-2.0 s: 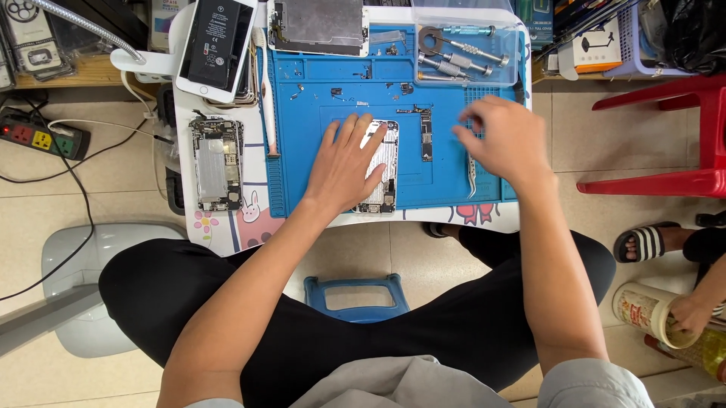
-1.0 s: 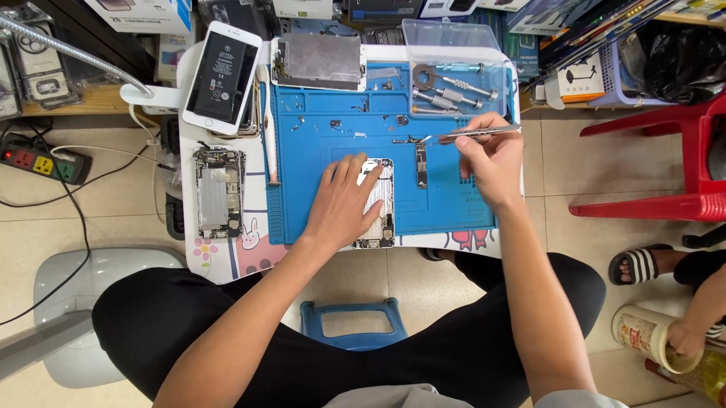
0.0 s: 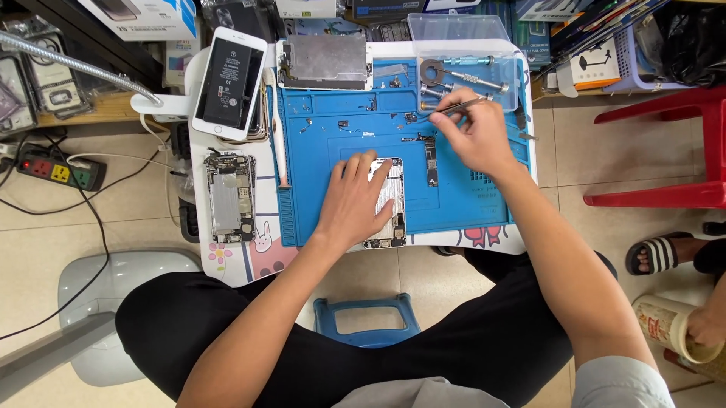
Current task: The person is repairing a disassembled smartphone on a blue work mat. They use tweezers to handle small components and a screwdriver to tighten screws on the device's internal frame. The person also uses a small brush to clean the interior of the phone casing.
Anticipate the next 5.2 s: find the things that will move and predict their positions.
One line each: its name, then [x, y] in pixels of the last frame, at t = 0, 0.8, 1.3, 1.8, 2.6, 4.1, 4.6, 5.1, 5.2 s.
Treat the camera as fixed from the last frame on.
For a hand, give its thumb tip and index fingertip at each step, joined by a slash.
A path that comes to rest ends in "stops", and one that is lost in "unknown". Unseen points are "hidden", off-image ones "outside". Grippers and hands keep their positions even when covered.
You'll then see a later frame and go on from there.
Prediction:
curved metal tweezers: [454, 108] [436, 112] [434, 114] [432, 130] [418, 148] [433, 166] [433, 165] [434, 153] [436, 155]
right hand: [433, 119]/[438, 113] [420, 120]/[421, 116] [421, 122]/[422, 118] [419, 136]/[417, 134] [407, 157]/[406, 153] [415, 162]/[414, 163] [416, 161]/[412, 162] [416, 156]/[414, 156] [417, 155]/[415, 156]

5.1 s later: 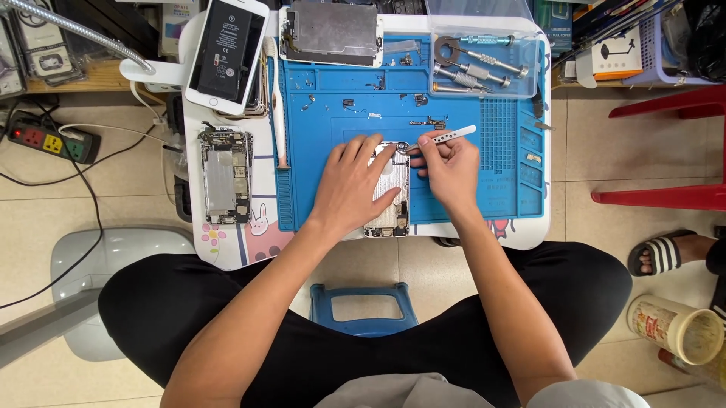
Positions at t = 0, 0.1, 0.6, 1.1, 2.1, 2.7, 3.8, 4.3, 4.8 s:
curved metal tweezers: [442, 137] [444, 140] [440, 131] [441, 130] [438, 135] [438, 137] [440, 137] [467, 121] [445, 116]
right hand: [422, 139]/[421, 140] [423, 139]/[421, 140] [421, 136]/[420, 136] [421, 134]/[420, 134] [419, 139]/[416, 139] [418, 139]/[415, 139] [418, 140]/[416, 140] [448, 119]/[445, 117] [428, 112]/[424, 112]

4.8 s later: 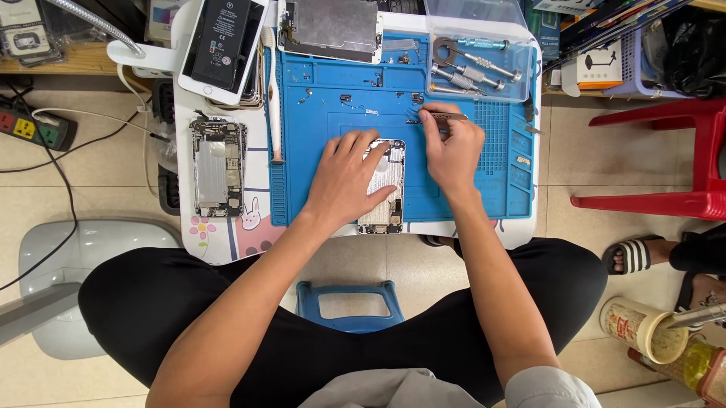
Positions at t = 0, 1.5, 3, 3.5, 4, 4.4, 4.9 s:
curved metal tweezers: [442, 116] [440, 114] [440, 168] [482, 214] [479, 224] [464, 242] [462, 243]
left hand: [390, 188]/[385, 148] [390, 189]/[390, 140] [395, 165]/[399, 163] [398, 178]/[400, 176] [405, 191]/[405, 189] [408, 198]/[408, 196] [408, 200]/[408, 198]
right hand: [425, 112]/[422, 111] [423, 112]/[420, 117] [429, 169]/[428, 164] [439, 192]/[439, 191] [437, 204]/[438, 205] [433, 209]/[426, 221] [430, 207]/[420, 222]

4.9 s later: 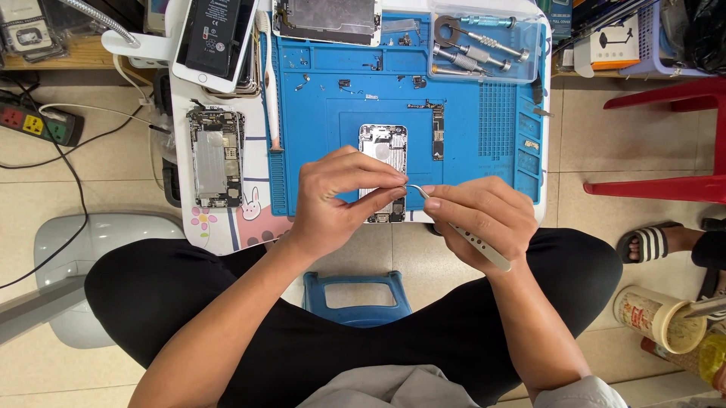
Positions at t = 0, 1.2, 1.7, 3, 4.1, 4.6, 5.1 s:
curved metal tweezers: [463, 231] [430, 163] [438, 144] [431, 140] [429, 125] [428, 122] [433, 120]
left hand: [406, 187]/[406, 185] [395, 160]/[398, 151] [381, 163]/[387, 134] stops
right hand: [429, 195]/[419, 209] [415, 159]/[411, 156] [416, 141]/[414, 136] [412, 137]/[408, 133] [408, 123]/[405, 118] stops

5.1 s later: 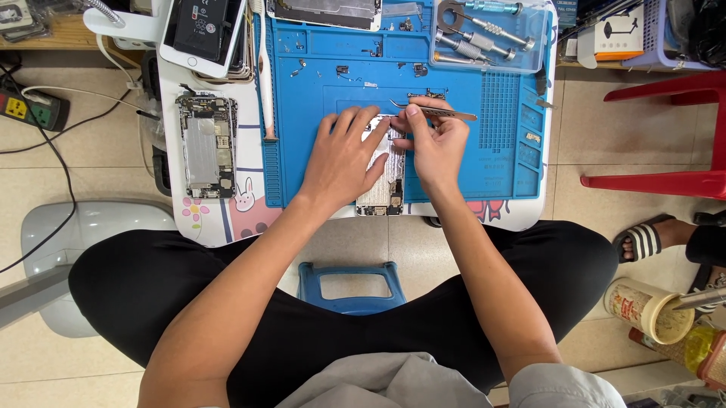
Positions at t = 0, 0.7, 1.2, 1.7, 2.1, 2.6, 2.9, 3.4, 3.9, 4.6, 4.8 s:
curved metal tweezers: [436, 110] [435, 113] [434, 114] [432, 115] [432, 114] [441, 110] [435, 114] [430, 115] [431, 115] [434, 130] [432, 129]
right hand: [411, 106]/[407, 102] [410, 109]/[408, 104] [410, 109]/[407, 105] [408, 111]/[406, 106] [408, 112]/[405, 106] [416, 108]/[413, 104] [411, 111]/[408, 107] [408, 114]/[406, 109] [409, 114]/[406, 109] [411, 126]/[407, 123] [411, 127]/[406, 123]

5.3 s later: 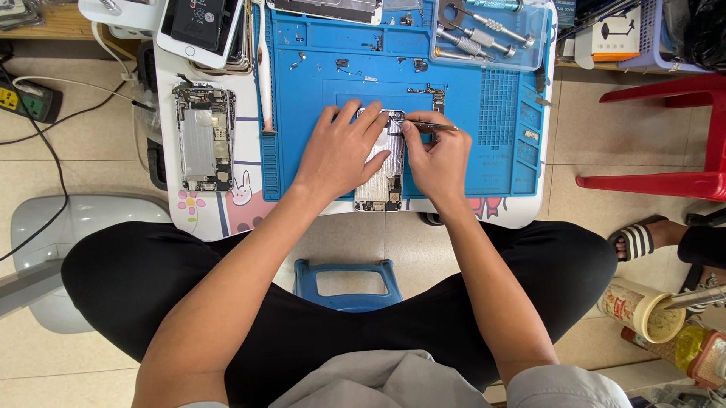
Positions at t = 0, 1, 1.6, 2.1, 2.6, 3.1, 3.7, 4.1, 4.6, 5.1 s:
curved metal tweezers: [429, 125] [430, 125] [453, 121] [477, 177] [485, 162] stops
silver precision screwdriver: [485, 40] [485, 40] [485, 40] [485, 40] [485, 40] [506, 26] [443, 120] [432, 117] [424, 98] [419, 99]
right hand: [409, 123]/[405, 119] [410, 123]/[405, 118] [426, 113]/[423, 108] [492, 158]/[480, 152] [515, 50]/[512, 47] [521, 32]/[529, 24] [438, 124]/[446, 101] [423, 127]/[437, 92] [413, 108]/[443, 80] [412, 107]/[440, 79]

